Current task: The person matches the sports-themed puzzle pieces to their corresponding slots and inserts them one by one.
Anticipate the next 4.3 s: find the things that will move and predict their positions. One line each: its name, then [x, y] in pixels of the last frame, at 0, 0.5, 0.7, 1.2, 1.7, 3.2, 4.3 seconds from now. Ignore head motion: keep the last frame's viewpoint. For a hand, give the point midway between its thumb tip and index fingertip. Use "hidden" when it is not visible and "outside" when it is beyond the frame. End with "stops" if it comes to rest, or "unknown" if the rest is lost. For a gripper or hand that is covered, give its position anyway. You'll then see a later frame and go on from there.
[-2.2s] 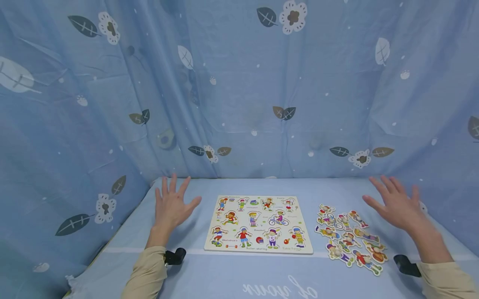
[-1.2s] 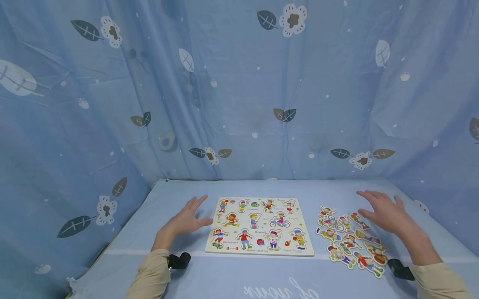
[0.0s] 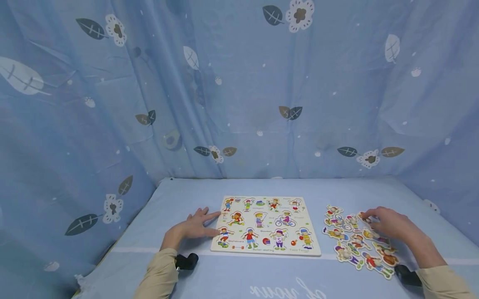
basketball player puzzle piece: [367, 220] [369, 221] [370, 221] [368, 218] [362, 216] [290, 194] [235, 202]
right hand: [365, 224] [370, 225] [371, 223] [368, 220] [362, 219] [288, 196] [232, 205]

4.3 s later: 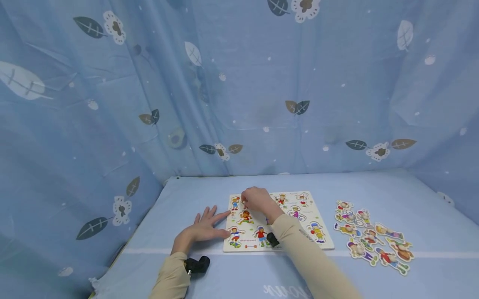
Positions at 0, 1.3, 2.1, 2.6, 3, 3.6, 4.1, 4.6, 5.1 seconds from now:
right hand: [241, 203] [238, 202] [232, 204] [234, 203] [240, 205] [258, 205] [273, 199] [289, 186] [317, 176]

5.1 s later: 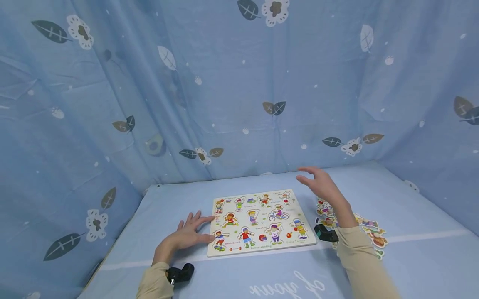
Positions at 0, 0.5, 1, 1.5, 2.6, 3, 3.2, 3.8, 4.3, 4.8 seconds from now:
table tennis player puzzle piece: [322, 203] [322, 203] [322, 203] [322, 201] [307, 195] [297, 199] [289, 200] stops
right hand: [296, 174] [316, 182] [322, 199] [322, 202] [306, 195] [293, 198] [286, 203] [288, 209] [287, 208] [289, 205]

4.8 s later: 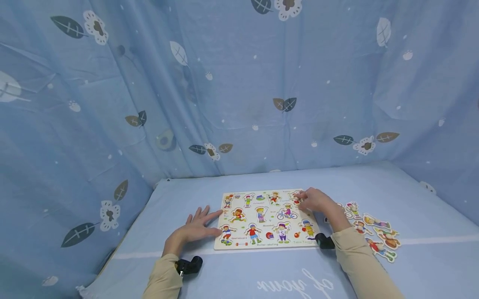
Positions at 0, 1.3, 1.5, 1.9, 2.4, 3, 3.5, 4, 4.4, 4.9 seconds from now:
right hand: [298, 203] [301, 203] [297, 198] [301, 190] [323, 191] [345, 199] [353, 205] stops

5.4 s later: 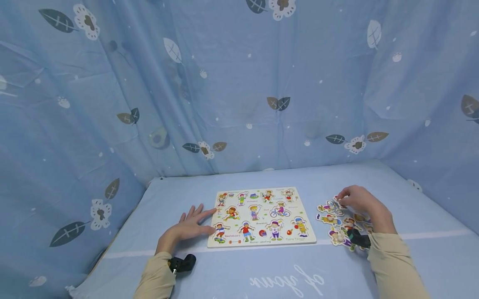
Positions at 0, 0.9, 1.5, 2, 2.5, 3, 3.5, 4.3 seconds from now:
puzzle piece of child in pink cap and green top: [339, 202] [335, 201] [322, 197] [307, 199] [273, 195] [252, 200] [249, 202] [240, 198]
right hand: [339, 203] [335, 201] [320, 199] [305, 199] [270, 193] [251, 202] [248, 207] [241, 201]

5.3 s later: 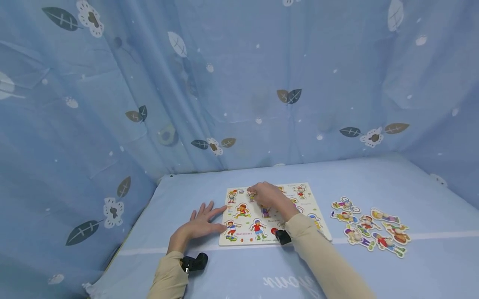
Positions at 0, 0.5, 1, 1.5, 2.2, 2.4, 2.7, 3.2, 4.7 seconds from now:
right hand: [249, 194] [256, 199] [274, 201] [309, 192] [333, 194] [335, 197] [339, 201] [344, 209] [345, 208]

